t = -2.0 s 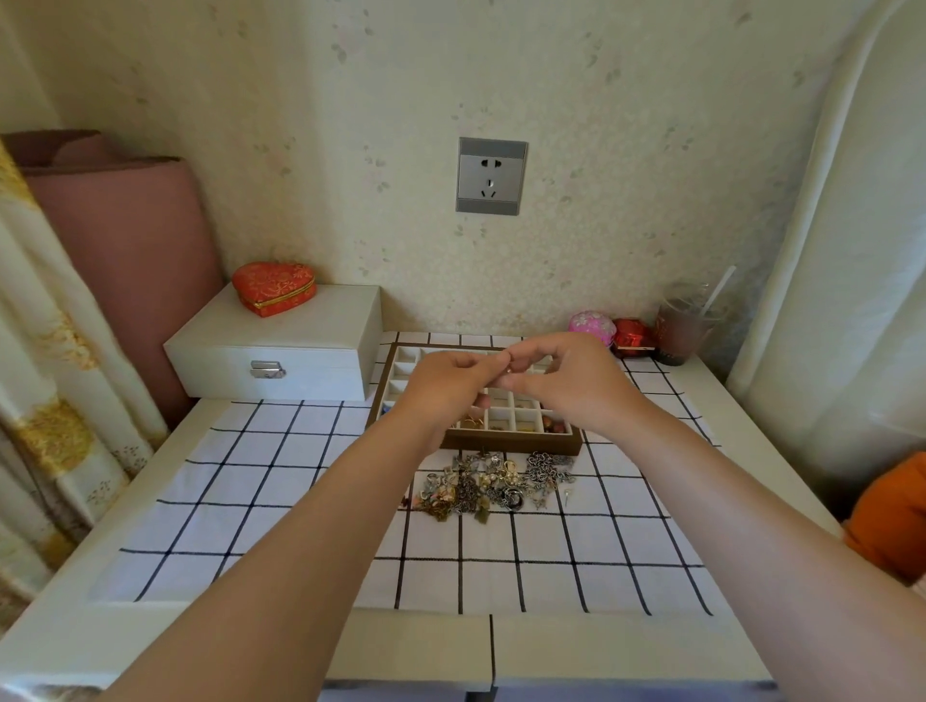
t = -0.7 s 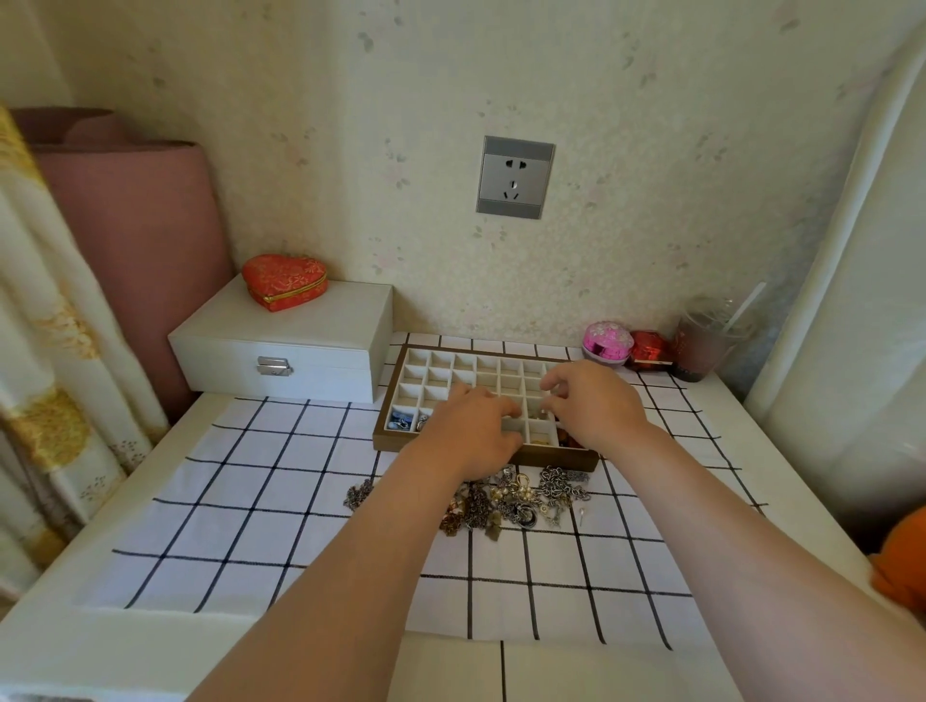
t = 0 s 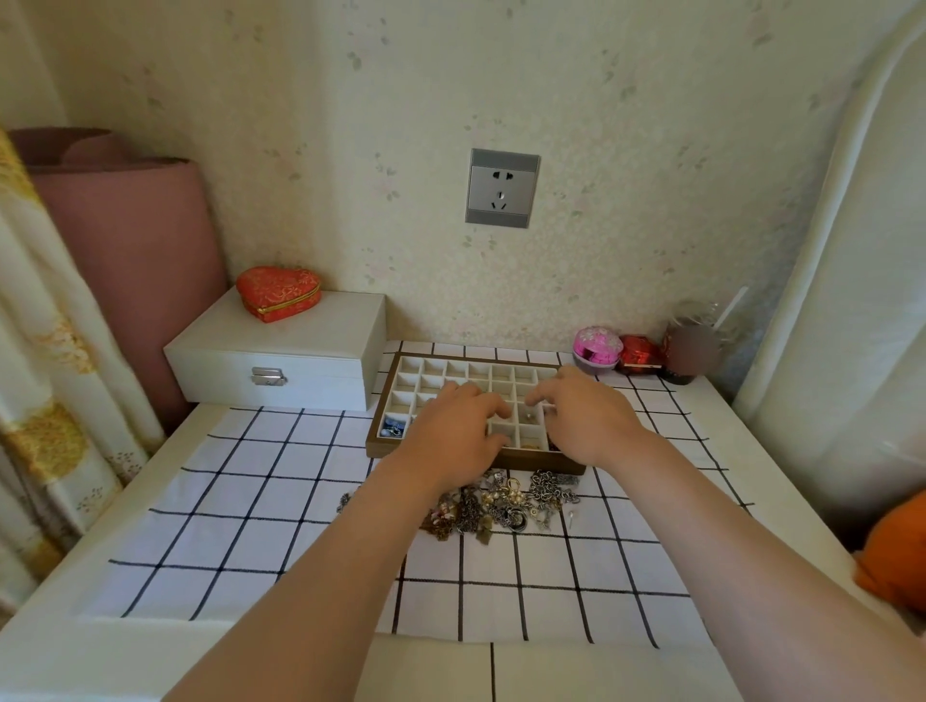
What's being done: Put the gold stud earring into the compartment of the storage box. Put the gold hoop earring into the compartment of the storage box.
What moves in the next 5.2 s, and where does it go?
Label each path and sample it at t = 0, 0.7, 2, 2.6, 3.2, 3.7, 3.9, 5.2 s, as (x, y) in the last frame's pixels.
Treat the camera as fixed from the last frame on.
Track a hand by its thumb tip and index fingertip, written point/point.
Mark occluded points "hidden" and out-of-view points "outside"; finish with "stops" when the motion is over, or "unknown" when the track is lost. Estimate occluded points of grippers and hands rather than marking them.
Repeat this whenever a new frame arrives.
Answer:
small gold hoop earring: hidden hidden (500, 378) (508, 408) hidden hidden hidden hidden
left hand: (508, 430)/(511, 407) (494, 492)/(503, 489) (492, 383)/(494, 376) (479, 439)/(475, 409) (475, 447)/(477, 407) (477, 439)/(481, 408) (492, 465)/(501, 459) (502, 466)/(504, 455)
right hand: (549, 411)/(522, 400) (519, 471)/(516, 483) (497, 391)/(498, 377) (506, 402)/(499, 406) (516, 409)/(493, 408) (502, 443)/(487, 448) (507, 474)/(489, 479) (496, 466)/(497, 472)

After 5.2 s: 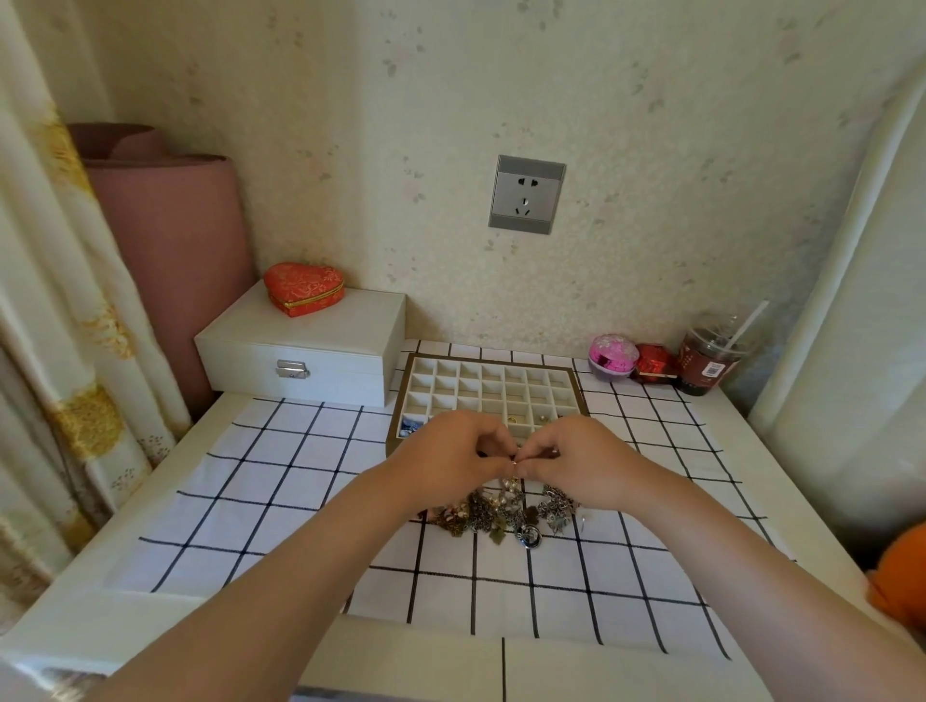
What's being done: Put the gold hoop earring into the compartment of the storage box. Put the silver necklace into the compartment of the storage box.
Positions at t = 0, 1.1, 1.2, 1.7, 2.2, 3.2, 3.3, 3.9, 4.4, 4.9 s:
small shiny hoop earring: (515, 462) (519, 381) (531, 392) (514, 417) hidden hidden hidden hidden hidden hidden
small gold earring: hidden hidden hidden hidden hidden (503, 507) (503, 506) (498, 502) (506, 423) (500, 385)
left hand: (517, 467)/(519, 457) (513, 389)/(515, 380) (500, 406)/(502, 391) (486, 433)/(483, 412) (482, 434)/(483, 413) (504, 504)/(512, 492) (504, 503)/(508, 493) (499, 500)/(500, 491) (512, 432)/(524, 414) (496, 379)/(498, 355)
right hand: (511, 467)/(511, 473) (527, 377)/(524, 380) (530, 389)/(524, 399) (530, 411)/(525, 431) (535, 419)/(508, 416) (504, 514)/(501, 502) (503, 513)/(501, 502) (496, 510)/(498, 499) (511, 430)/(502, 428) (504, 374)/(499, 381)

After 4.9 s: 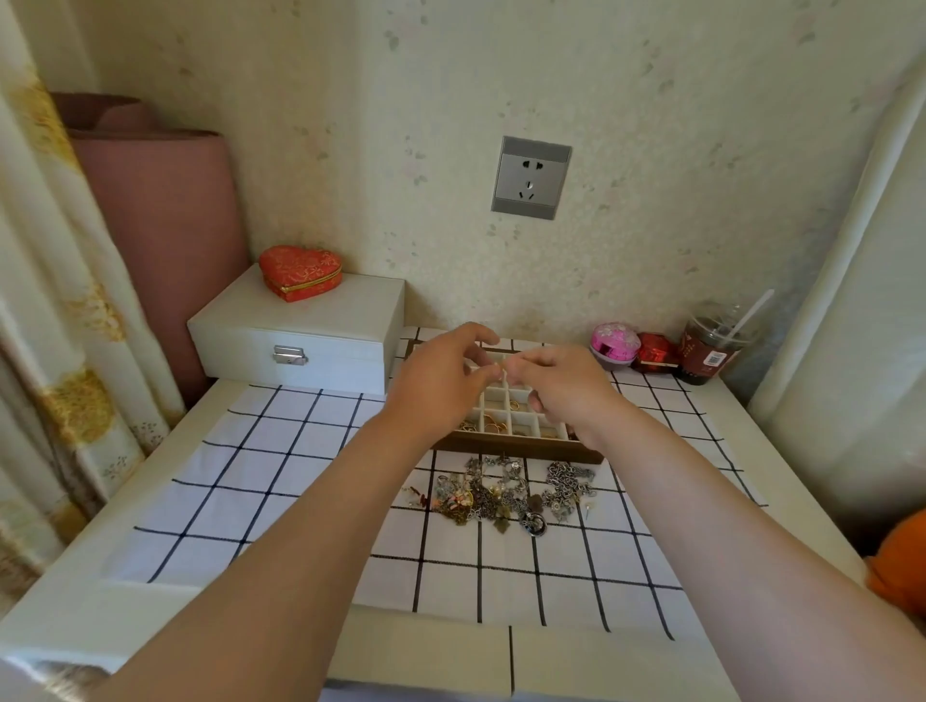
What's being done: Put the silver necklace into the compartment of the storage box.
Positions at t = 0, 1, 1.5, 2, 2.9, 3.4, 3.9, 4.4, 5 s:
small gold earring: (503, 372) (488, 404) (490, 404) (492, 404) hidden hidden hidden hidden hidden
small gold earring: hidden hidden hidden (489, 490) (500, 414) (500, 356) (486, 353) (492, 396) (492, 399)
left hand: (500, 366)/(502, 342) (475, 415)/(473, 392) (481, 419)/(485, 412) (490, 491)/(500, 483) (503, 425)/(504, 403) (495, 362)/(501, 357) (482, 350)/(494, 358) (480, 407)/(481, 375) (482, 416)/(481, 383)
right hand: (508, 361)/(502, 368) (504, 405)/(487, 410) (502, 400)/(484, 409) (488, 493)/(483, 492) (501, 424)/(498, 407) (503, 357)/(495, 357) (491, 362)/(489, 353) (503, 391)/(496, 403) (515, 402)/(483, 394)

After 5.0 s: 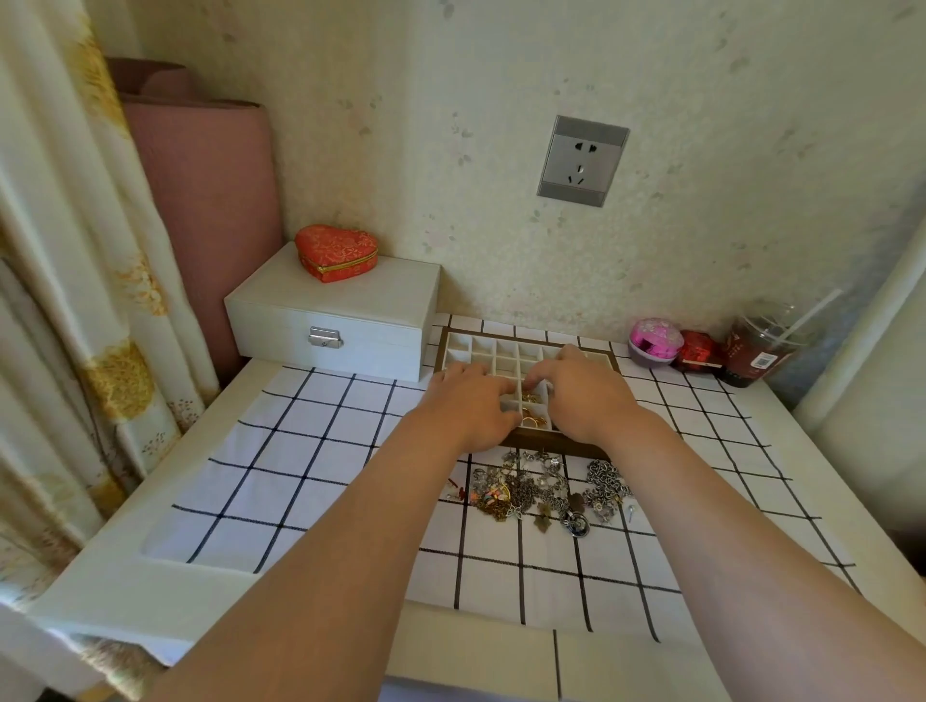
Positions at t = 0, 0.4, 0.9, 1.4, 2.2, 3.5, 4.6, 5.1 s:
chunky silver chain necklace: (603, 478) (603, 478) (604, 481) (596, 491) (572, 442) (555, 371) (530, 306) (532, 326)
left hand: (523, 409)/(520, 375) (523, 409)/(517, 376) (596, 466)/(607, 460) (587, 490)/(586, 486) (595, 372)/(593, 398) (482, 295)/(498, 311) (498, 285)/(507, 303) (529, 307)/(528, 326)
right hand: (556, 396)/(522, 386) (569, 391)/(530, 372) (625, 459)/(599, 472) (613, 473)/(604, 468) (647, 363)/(636, 362) (622, 345)/(604, 353) (566, 314)/(559, 315) (509, 351)/(506, 350)

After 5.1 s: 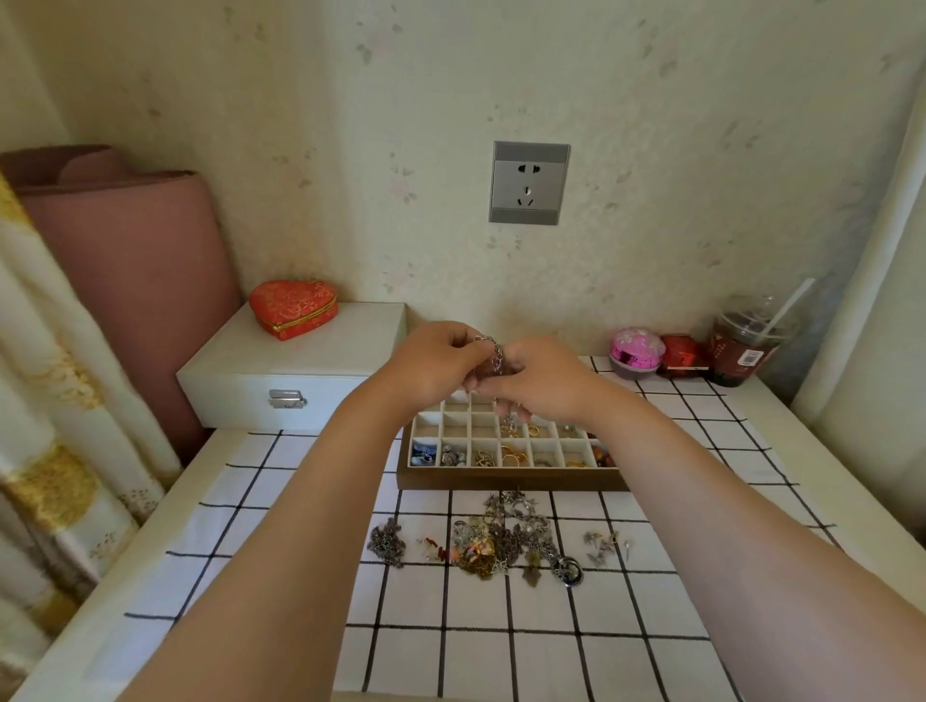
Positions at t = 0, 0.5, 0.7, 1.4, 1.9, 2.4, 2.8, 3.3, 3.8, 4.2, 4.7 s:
chunky silver chain necklace: (496, 360) (488, 366) (485, 367) (490, 418) (485, 427) stops
left hand: (489, 342)/(492, 361) (483, 344)/(489, 354) (480, 344)/(485, 354) (491, 406)/(494, 408) (467, 423)/(476, 417) (479, 417)/(492, 406) (462, 400)/(477, 396) (452, 421)/(472, 397) (465, 426)/(480, 418) (470, 425)/(482, 419) (474, 437)/(484, 426)
right hand: (476, 390)/(473, 389) (489, 386)/(483, 394) (486, 388)/(480, 395) (504, 414)/(488, 413) (508, 420)/(505, 436) (521, 402)/(504, 405) (527, 426)/(475, 426) (525, 422)/(479, 425) (516, 419)/(467, 406) (523, 410)/(481, 417) (518, 421)/(478, 419)

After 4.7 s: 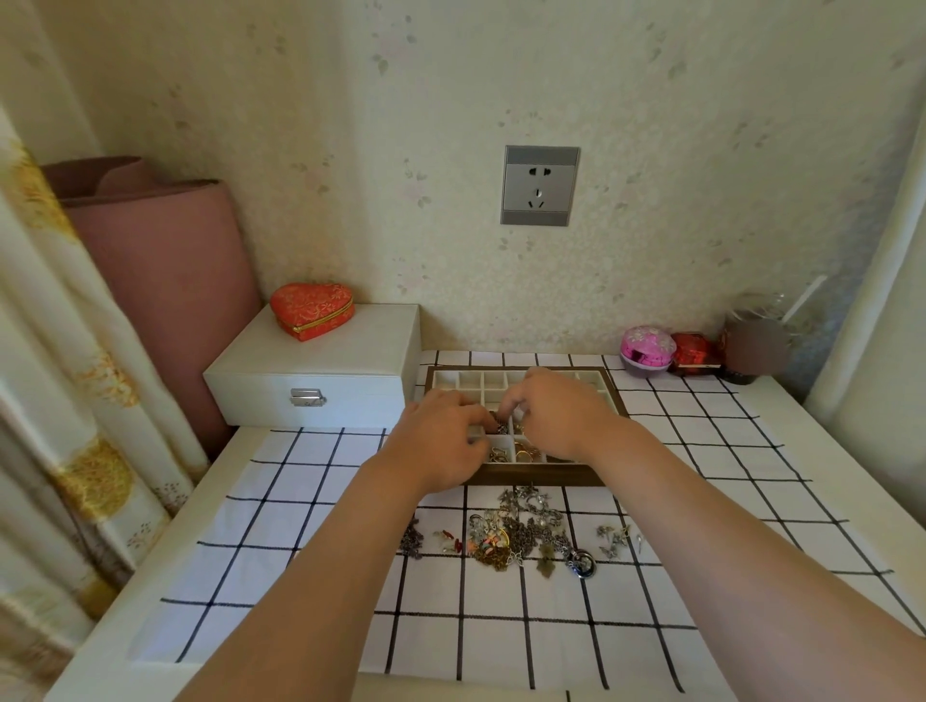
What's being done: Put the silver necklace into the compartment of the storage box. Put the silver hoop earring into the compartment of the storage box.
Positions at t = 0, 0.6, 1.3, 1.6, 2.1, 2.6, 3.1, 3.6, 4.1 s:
thin silver necklace with ring pendant: (580, 563) (580, 563) (580, 563) (573, 565) (573, 458) (614, 390) (592, 402) (598, 370) (515, 426)
left hand: (487, 433)/(497, 422) (500, 436)/(499, 402) (547, 500)/(558, 491) (553, 556)/(564, 529) (566, 488)/(575, 461) (515, 447)/(528, 441) (509, 479)/(503, 430) (482, 415)/(456, 446) (436, 318)/(446, 331)
right hand: (530, 418)/(491, 416) (533, 430)/(499, 408) (576, 518)/(554, 515) (578, 581)/(579, 557) (589, 463)/(592, 465) (624, 398)/(588, 380) (600, 413)/(582, 389) (598, 381)/(581, 358) (512, 426)/(507, 423)

